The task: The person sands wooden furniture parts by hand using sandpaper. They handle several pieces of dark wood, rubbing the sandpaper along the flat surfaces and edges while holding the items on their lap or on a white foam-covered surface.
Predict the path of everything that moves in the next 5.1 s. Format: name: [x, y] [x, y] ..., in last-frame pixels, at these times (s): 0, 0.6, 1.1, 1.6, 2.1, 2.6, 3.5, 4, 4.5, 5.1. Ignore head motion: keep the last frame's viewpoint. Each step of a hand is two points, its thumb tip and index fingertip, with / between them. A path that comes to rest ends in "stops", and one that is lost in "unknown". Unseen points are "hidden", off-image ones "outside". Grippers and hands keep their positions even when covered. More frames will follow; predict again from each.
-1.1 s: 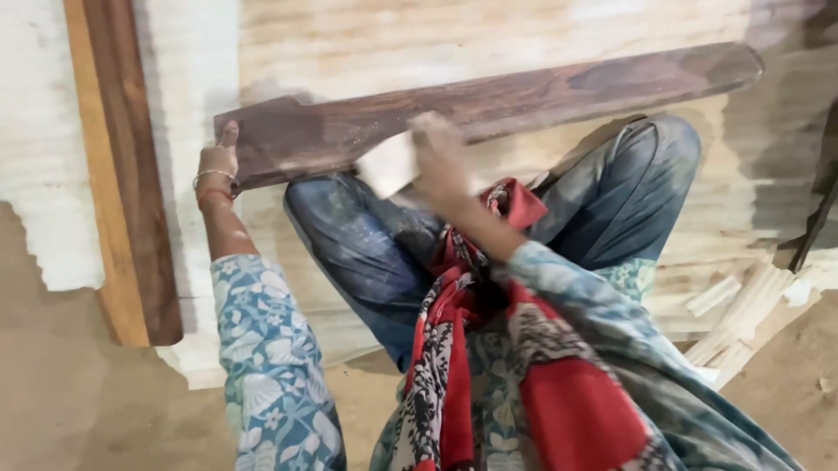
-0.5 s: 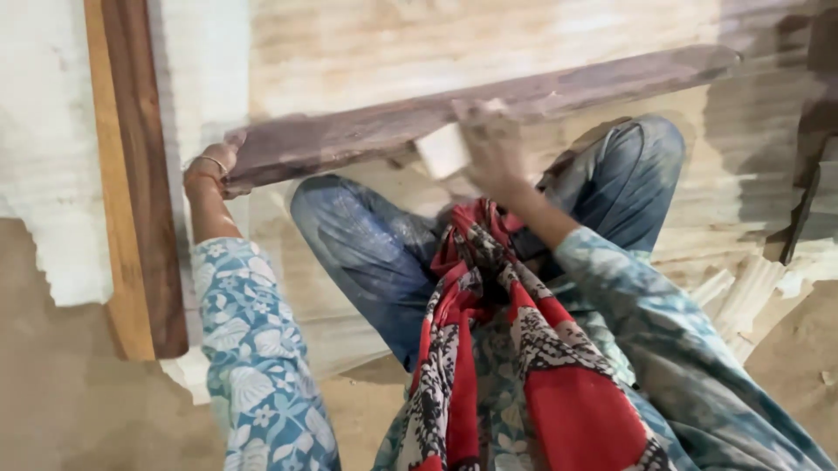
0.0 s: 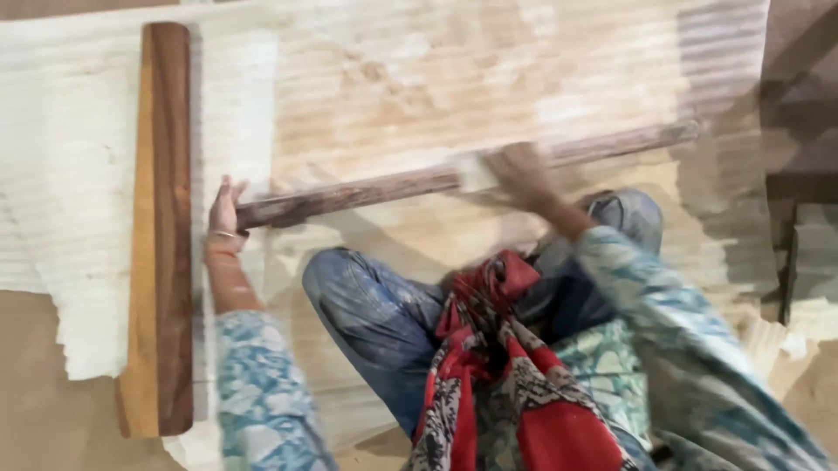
dusty dark tapered wooden plank: [469, 174] [478, 149] [476, 149] [465, 151] [483, 162] [484, 156] [478, 153] [492, 170] [489, 156] [453, 161]
folded pale sandpaper: [484, 170] [376, 168] [328, 173] [584, 126] [346, 187] [365, 174] [284, 187] [283, 205] [357, 176] [270, 222]
left hand: [228, 182]/[252, 186] [204, 165]/[248, 155] [185, 166]/[247, 154] [181, 167]/[237, 150] [224, 177]/[254, 151] [238, 178]/[269, 183] [238, 182]/[260, 178] [285, 206]/[280, 193] [236, 188]/[255, 183] [232, 208]/[256, 200]
right hand: [482, 194]/[485, 155] [356, 190]/[354, 157] [273, 195]/[263, 166] [550, 136]/[565, 124] [286, 209]/[294, 178] [319, 197]/[326, 165] [273, 204]/[264, 171] [222, 231]/[208, 195] [354, 203]/[354, 160] [293, 228]/[249, 210]

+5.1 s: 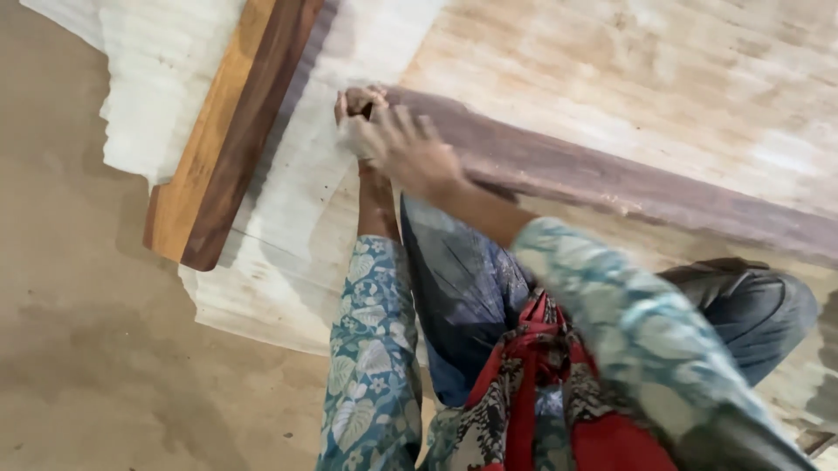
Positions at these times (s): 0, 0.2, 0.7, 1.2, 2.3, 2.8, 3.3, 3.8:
dusty dark tapered wooden plank: [609, 183] [605, 171] [625, 190] [622, 182] [636, 156] [621, 148] [608, 156] [603, 153]
folded pale sandpaper: [380, 141] [373, 143] [541, 183] [477, 160] [753, 210] [737, 256] [680, 280] [660, 274]
left hand: [338, 97]/[369, 103] [338, 109]/[370, 112] [331, 97]/[358, 96] [334, 94]/[361, 89] [383, 49]/[395, 38] [510, 96]/[497, 67] [596, 160]/[617, 133] [464, 120]/[478, 97]
right hand: [400, 161]/[364, 116] [354, 150]/[340, 110] [521, 206]/[537, 158] [464, 174]/[464, 128] [736, 218]/[765, 203] [733, 253]/[734, 252] [699, 291]/[691, 280] [676, 289]/[677, 279]

